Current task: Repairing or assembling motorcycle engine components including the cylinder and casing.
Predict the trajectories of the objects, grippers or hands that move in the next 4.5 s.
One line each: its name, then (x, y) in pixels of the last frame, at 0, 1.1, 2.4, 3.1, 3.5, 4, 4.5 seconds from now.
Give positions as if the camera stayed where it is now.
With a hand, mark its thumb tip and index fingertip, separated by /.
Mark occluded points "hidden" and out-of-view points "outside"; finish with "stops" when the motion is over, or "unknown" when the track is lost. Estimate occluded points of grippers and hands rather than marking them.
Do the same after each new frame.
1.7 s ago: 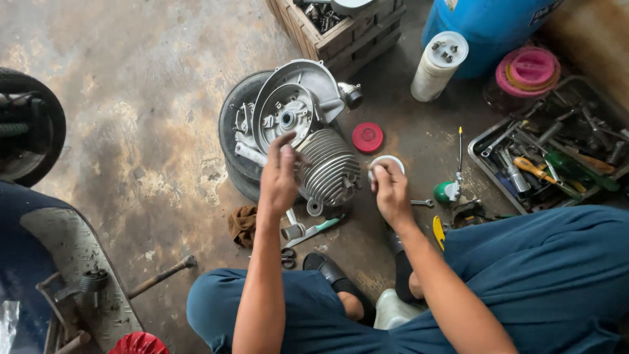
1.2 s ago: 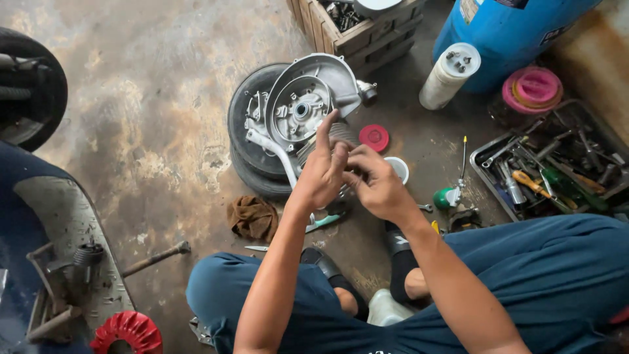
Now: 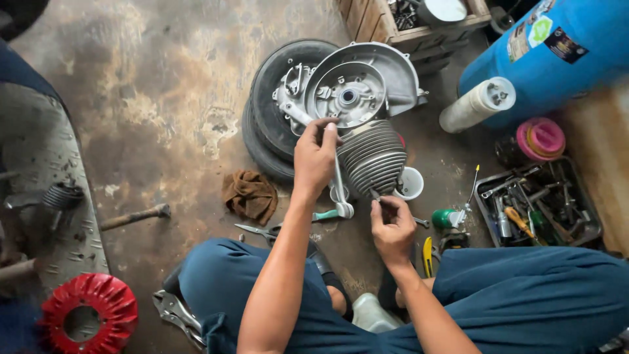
right hand: (377, 201)/(381, 199) (369, 196)/(376, 198) (376, 194)/(379, 197) (377, 197)/(371, 205) (376, 199)/(367, 208) (370, 197)/(378, 197) (369, 192)/(374, 197)

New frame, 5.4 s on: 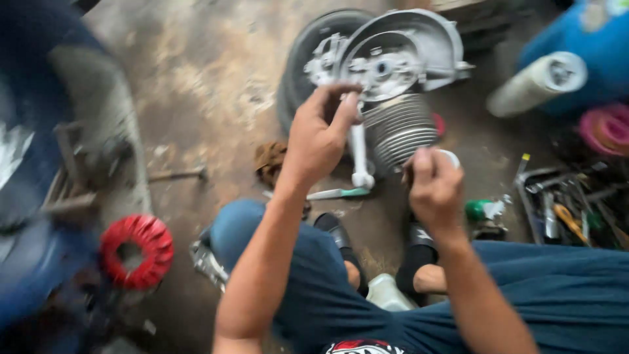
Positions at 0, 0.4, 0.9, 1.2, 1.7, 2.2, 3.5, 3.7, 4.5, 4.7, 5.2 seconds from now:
Y-shaped metal socket wrench: hidden (167, 291) (243, 238) (264, 230) (262, 151) (436, 198) (422, 229) (421, 230) (416, 223) stops
left hand: (350, 100)/(357, 89) (118, 211)/(126, 194) (235, 234)/(235, 225) (255, 231)/(257, 228) (250, 164)/(248, 152) (424, 174)/(444, 175) (416, 211)/(417, 208) (425, 216)/(428, 211) (417, 207)/(409, 213) (415, 208)/(411, 214) (415, 208)/(414, 209)
right hand: (420, 149)/(406, 171) (255, 155)/(259, 153) (225, 220)/(225, 210) (260, 217)/(252, 206) (271, 173)/(246, 144) (435, 191)/(430, 195) (425, 237)/(425, 232) (425, 236)/(422, 232) (417, 251)/(427, 233) (419, 244)/(424, 233) (427, 244)/(415, 249)

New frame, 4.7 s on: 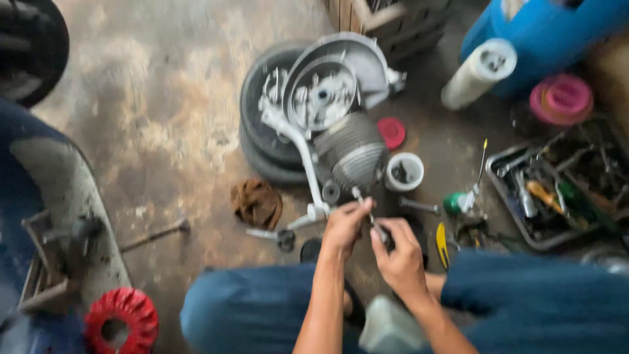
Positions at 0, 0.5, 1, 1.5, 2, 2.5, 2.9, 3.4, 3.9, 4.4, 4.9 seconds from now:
right hand: (372, 235)/(375, 224) (384, 234)/(377, 241) (380, 247)/(382, 227) (372, 264)/(363, 238) (370, 256)/(375, 232) (386, 250)/(387, 216) (364, 263)/(360, 246) (384, 251)/(382, 233) (372, 260)/(360, 238) (379, 246)/(368, 228) (382, 247)/(408, 214)

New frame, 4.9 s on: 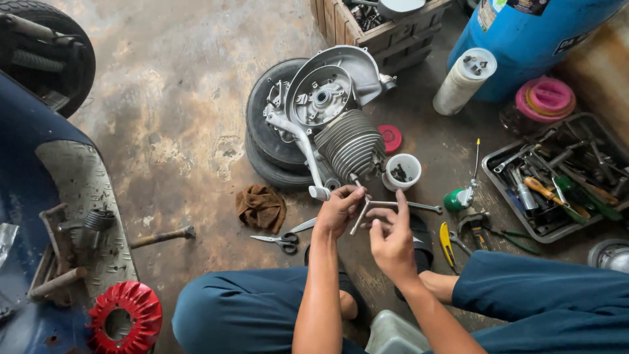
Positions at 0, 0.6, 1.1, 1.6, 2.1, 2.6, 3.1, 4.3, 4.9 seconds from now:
Y-shaped metal socket wrench: (368, 203) (366, 203) (365, 203) (396, 213) (393, 215) (383, 213) (377, 208) (374, 210) (372, 208)
left hand: (364, 188)/(364, 189) (359, 187)/(361, 190) (351, 205)/(356, 193) (350, 191)/(351, 189) (361, 191)/(355, 192) (361, 187)/(358, 189) (360, 188)/(358, 189) (367, 190)/(363, 191) (366, 192)/(363, 192)
right hand: (378, 225)/(401, 192) (363, 216)/(378, 189) (357, 207)/(363, 186) (396, 216)/(387, 204) (394, 217)/(386, 207) (384, 218)/(380, 206) (375, 208)/(373, 200) (373, 219)/(382, 206) (371, 219)/(377, 206)

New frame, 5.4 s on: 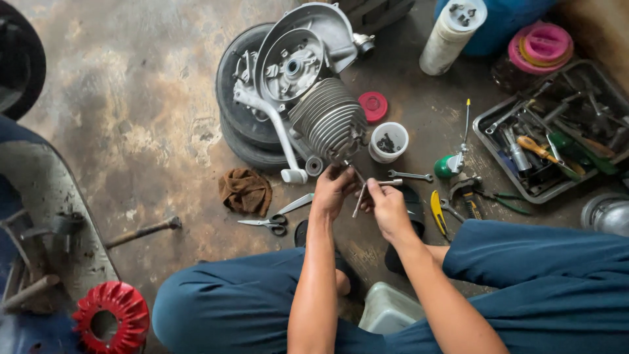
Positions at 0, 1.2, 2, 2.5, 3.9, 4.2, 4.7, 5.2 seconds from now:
Y-shaped metal socket wrench: (366, 184) (369, 179) (372, 180) (376, 175) (370, 176) stops
left hand: (354, 168)/(348, 166) (366, 169)/(360, 162) (365, 164)/(362, 157) (371, 162)/(372, 161) (365, 163)/(364, 167) (365, 165)/(362, 171) (366, 166)/(366, 166) (367, 163)/(366, 165)
right hand: (370, 180)/(363, 195) (364, 191)/(362, 178) (359, 185)/(361, 173) (383, 175)/(372, 184) (427, 177)/(429, 181) (428, 175)/(431, 180) (426, 175)/(430, 177) (393, 188)/(398, 182)

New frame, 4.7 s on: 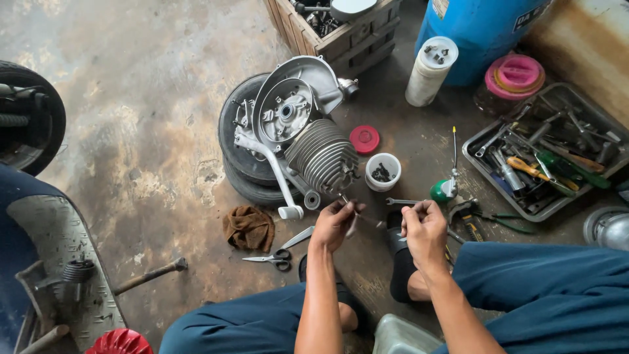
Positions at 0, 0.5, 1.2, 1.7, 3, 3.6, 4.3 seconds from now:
Y-shaped metal socket wrench: (357, 214) (356, 211) (355, 214) (355, 218) (357, 216) (358, 215) (365, 199)
left hand: (351, 204)/(351, 203) (352, 201)/(351, 202) (348, 202)/(349, 205) (348, 201)/(348, 205) (340, 200)/(340, 198) stops
right hand: (407, 210)/(411, 213) (377, 225)/(383, 218) (359, 215)/(361, 234) (371, 211)/(350, 223) (357, 209)/(349, 215) (367, 207)/(349, 214) (365, 204)/(360, 189)

